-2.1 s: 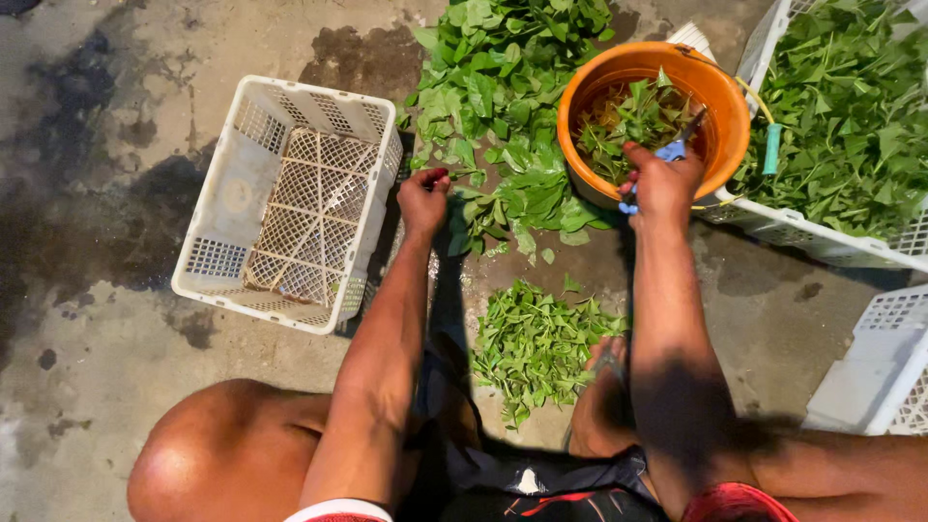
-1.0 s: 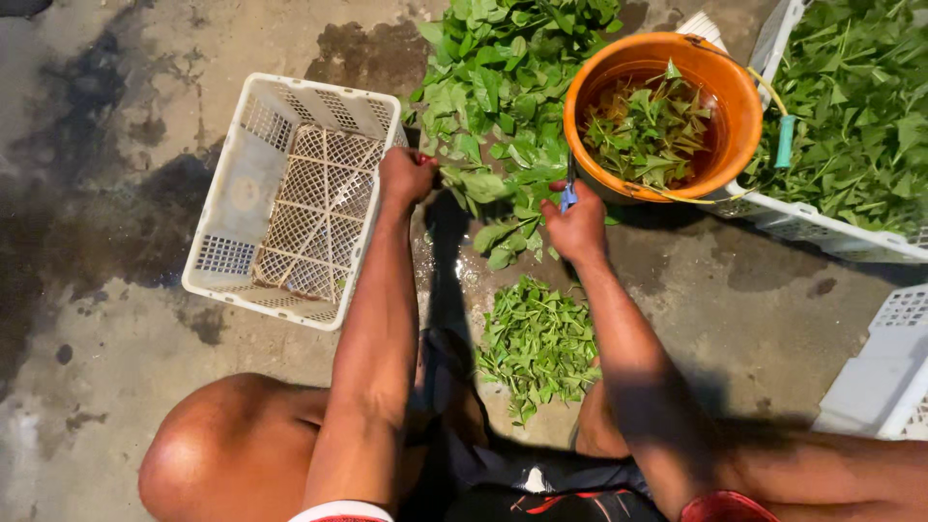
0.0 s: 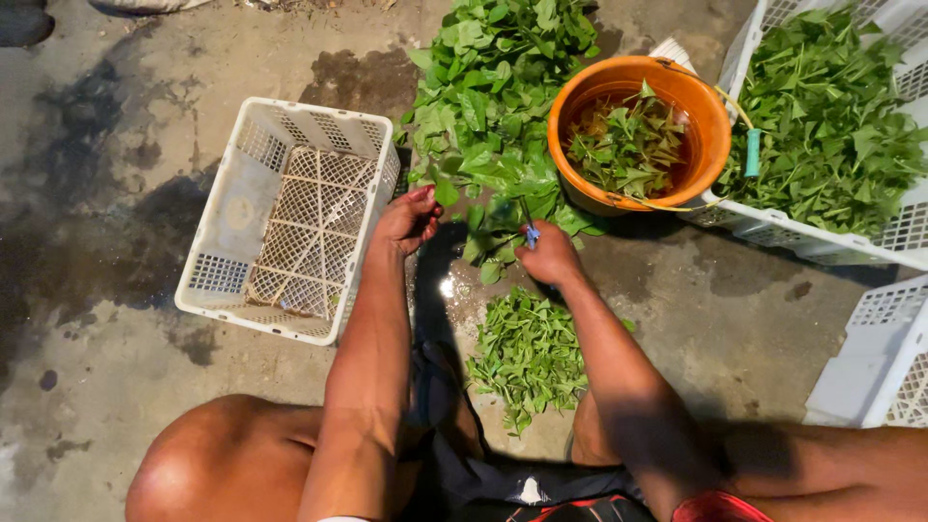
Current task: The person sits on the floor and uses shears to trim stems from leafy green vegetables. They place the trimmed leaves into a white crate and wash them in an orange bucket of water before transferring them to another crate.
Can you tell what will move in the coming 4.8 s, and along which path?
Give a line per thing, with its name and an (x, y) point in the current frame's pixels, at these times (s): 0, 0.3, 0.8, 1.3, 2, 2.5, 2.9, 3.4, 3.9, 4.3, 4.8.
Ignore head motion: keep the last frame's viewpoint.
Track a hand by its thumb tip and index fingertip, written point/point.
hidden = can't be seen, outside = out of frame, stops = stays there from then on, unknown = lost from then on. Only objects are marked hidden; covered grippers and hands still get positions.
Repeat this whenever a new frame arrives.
blue-handled shears: (531, 233) (519, 228) (527, 220) (528, 220) (536, 220) (537, 227) (537, 221) (522, 225) (561, 196) (642, 177) (621, 194)
leafy green stem: (481, 191) (493, 199) (500, 207) (498, 209) (495, 217) (493, 218) (495, 224) (498, 227) (519, 215) (615, 135) (609, 143)
left hand: (434, 196)/(438, 191) (449, 191)/(451, 189) (466, 197)/(468, 192) (462, 201)/(465, 196) (452, 210)/(456, 210) (445, 212)/(449, 213) (451, 222)/(457, 222) (467, 231)/(473, 231) (495, 213)/(497, 217) (530, 220)/(531, 213) (515, 246)/(518, 242)
right hand: (516, 249)/(524, 231) (505, 246)/(512, 227) (506, 236)/(516, 219) (518, 247)/(526, 226) (536, 247)/(530, 216) (550, 251)/(533, 217) (538, 245)/(534, 229) (523, 246)/(522, 229) (529, 196)/(540, 200) (617, 154)/(629, 157) (589, 184)/(613, 171)

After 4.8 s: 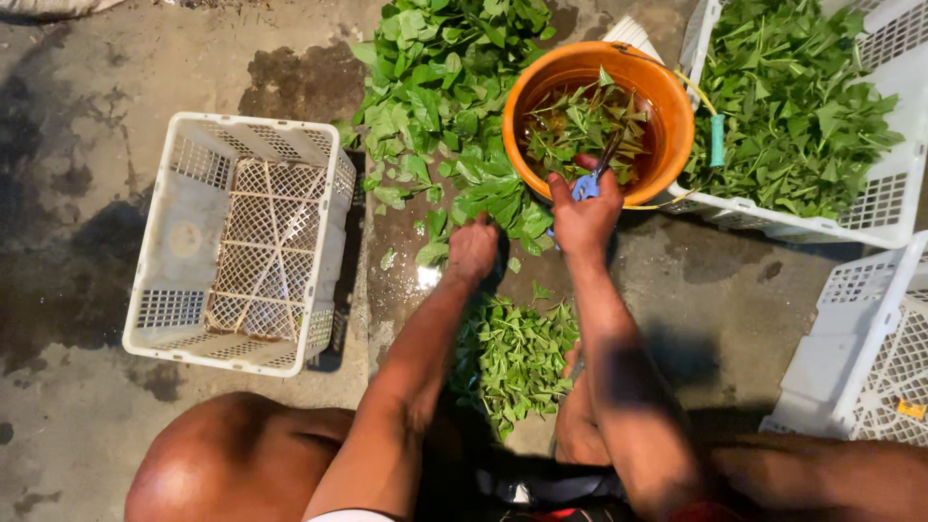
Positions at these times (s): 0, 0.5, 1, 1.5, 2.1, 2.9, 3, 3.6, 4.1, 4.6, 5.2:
blue-handled shears: (586, 186) (539, 192) (489, 245) (483, 230) (492, 225) (492, 231) (489, 233) (492, 238) (485, 231) (483, 239) (484, 248)
leafy green stem: (473, 206) (415, 207) (426, 178) (447, 193) (454, 199) (446, 205) (446, 204) (442, 205) (460, 204) stops
left hand: (486, 240)/(489, 235) (388, 180)/(380, 178) (386, 175)/(388, 187) (412, 199)/(413, 210) (413, 202)/(414, 214) (403, 207)/(400, 219) (402, 208)/(396, 218) (398, 206)/(386, 215) (421, 202)/(408, 205) (437, 208)/(434, 222) (437, 194)/(442, 201)
right hand: (551, 177)/(575, 161) (511, 194)/(521, 186) (476, 260)/(481, 244) (475, 254)/(477, 228) (490, 253)/(493, 231) (503, 257)/(492, 229) (501, 259)/(487, 229) (504, 266)/(497, 241) (496, 249)/(490, 236) (479, 264)/(483, 241) (468, 268)/(471, 253)

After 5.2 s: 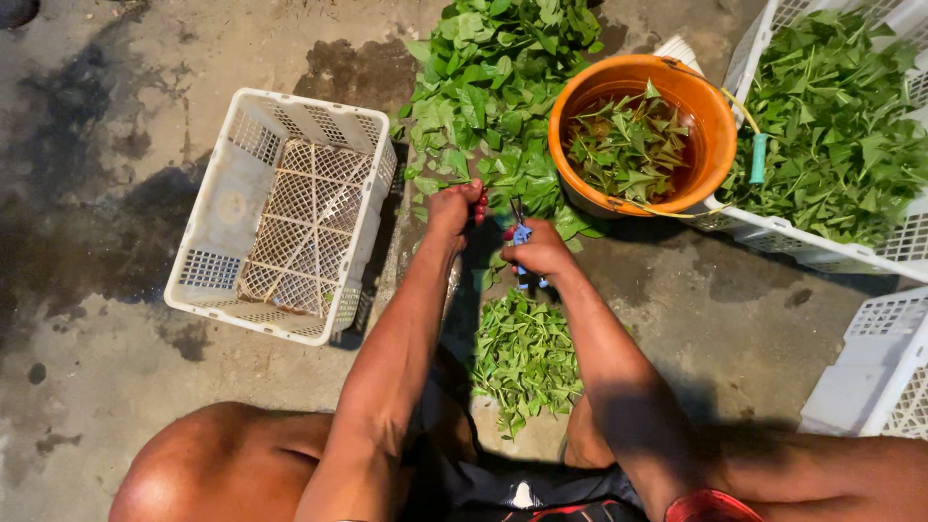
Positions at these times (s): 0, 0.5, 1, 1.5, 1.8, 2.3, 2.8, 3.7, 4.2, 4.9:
blue-handled shears: (521, 236) (530, 224) (600, 173) (613, 172) (532, 219) (528, 214) (522, 221) (531, 215) (523, 213) (631, 166)
leafy green stem: (506, 196) (511, 206) (591, 143) (607, 135) hidden hidden hidden hidden hidden hidden
leafy green stem: hidden hidden hidden (505, 256) (497, 208) (500, 209) (496, 211) (504, 212) (502, 207) (613, 137)
left hand: (479, 183)/(482, 190) (490, 191)/(489, 201) (513, 202)/(508, 208) (482, 241)/(470, 244) (457, 202)/(462, 206) (469, 207)/(473, 211) (468, 213)/(468, 223) (462, 210)/(454, 222) (468, 201)/(464, 212) (440, 224)/(421, 228)
right hand: (503, 254)/(506, 241) (509, 240)/(513, 230) (574, 162)/(575, 159) (583, 169)/(609, 143) (526, 242)/(526, 217) (525, 230)/(526, 217) (522, 238)/(520, 225) (528, 239)/(529, 211) (532, 231)/(526, 219) (605, 155)/(636, 144)

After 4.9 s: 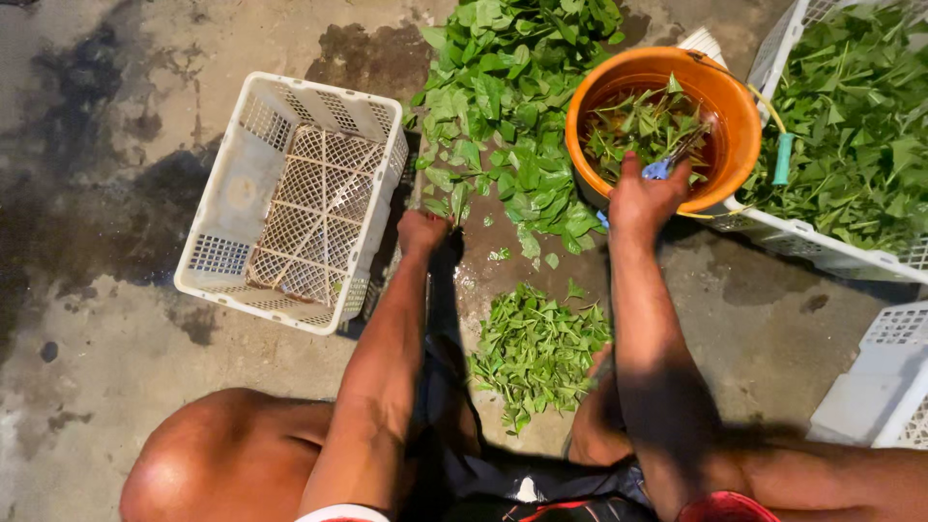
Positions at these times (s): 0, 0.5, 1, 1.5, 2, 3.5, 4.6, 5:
blue-handled shears: (655, 170) (562, 207) (539, 226) (546, 224) (545, 223) (542, 239) (548, 238) (556, 228)
leafy green stem: (452, 203) (453, 208) (484, 165) (512, 178) (522, 189) (518, 201) (523, 214) (522, 222)
left hand: (453, 220)/(434, 222) (454, 238)/(439, 239) (474, 187)/(473, 183) (497, 194)/(499, 183) (498, 207)/(501, 194) (495, 222)/(498, 216) (493, 241)/(500, 239) (495, 249)/(503, 245)
right hand: (628, 157)/(662, 147) (537, 206)/(553, 192) (527, 239)/(534, 223) (535, 242)/(548, 218) (534, 243)/(546, 225) (540, 269)/(537, 244) (546, 270)/(538, 240) (533, 241)/(533, 235)

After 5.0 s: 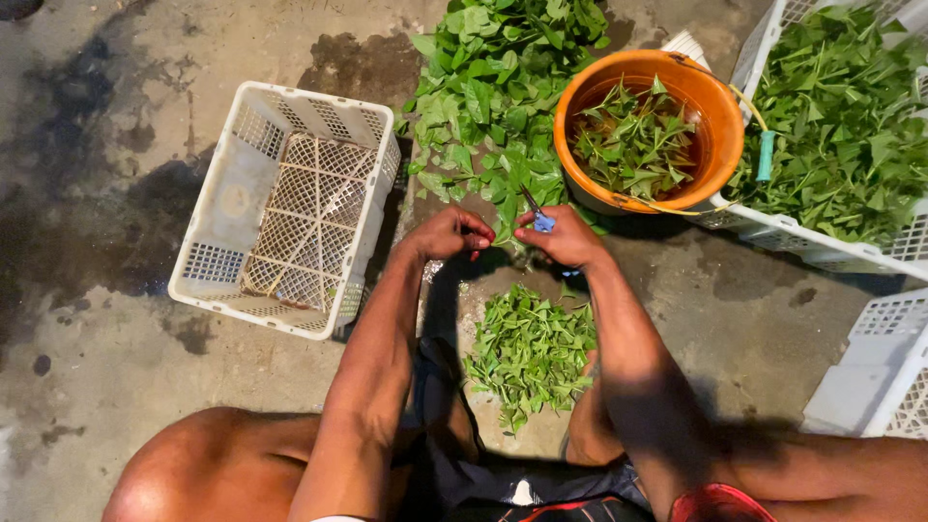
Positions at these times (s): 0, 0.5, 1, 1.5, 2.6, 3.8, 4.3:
blue-handled shears: (542, 222) (651, 155) (557, 177) (524, 204) (516, 222) (537, 217) (519, 217)
leafy green stem: (510, 218) (623, 122) (613, 109) hidden hidden hidden hidden
leafy green stem: hidden hidden hidden (471, 149) (497, 160) (500, 180) (500, 182)
left hand: (485, 245)/(493, 241) (455, 200)/(450, 183) (456, 175)/(470, 166) (466, 166)/(460, 160) (496, 181)/(492, 168) (469, 170)/(468, 168) (467, 172)/(470, 185)
right hand: (521, 235)/(521, 229) (620, 146)/(637, 129) (538, 172)/(544, 155) (502, 207)/(504, 197) (501, 205)/(496, 224) (513, 218)/(513, 209) (508, 232)/(514, 211)

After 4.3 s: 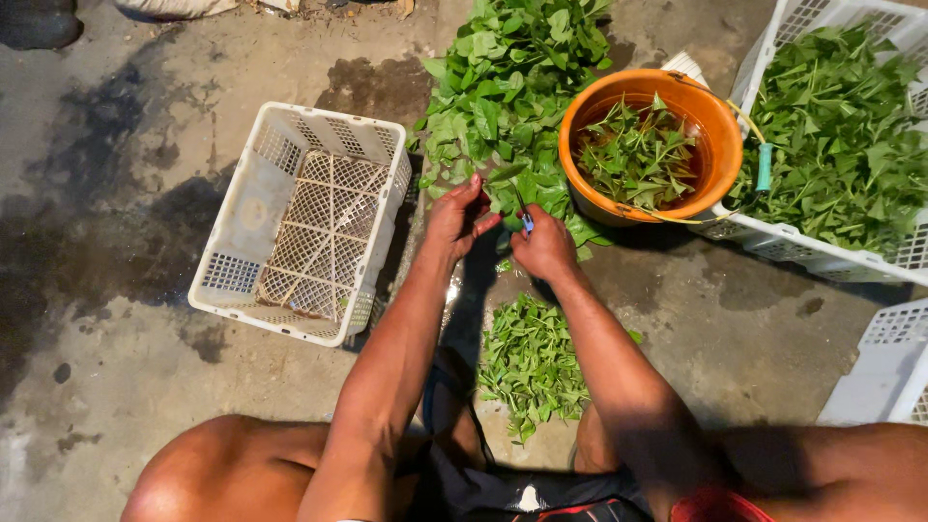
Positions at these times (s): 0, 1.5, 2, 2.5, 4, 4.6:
blue-handled shears: (526, 222) (530, 222) (524, 229) (547, 220) (589, 263) (616, 270)
leafy green stem: (508, 188) (508, 199) (509, 203) (520, 218) hidden hidden
left hand: (476, 179)/(479, 192) (479, 185)/(483, 206) (482, 191)/(487, 209) (508, 205)/(509, 220) (470, 277)/(463, 272) (468, 260)/(462, 256)
right hand: (516, 236)/(521, 216) (527, 234)/(534, 225) (520, 242)/(530, 229) (523, 220)/(533, 214) (586, 289)/(580, 269) (603, 283)/(630, 270)

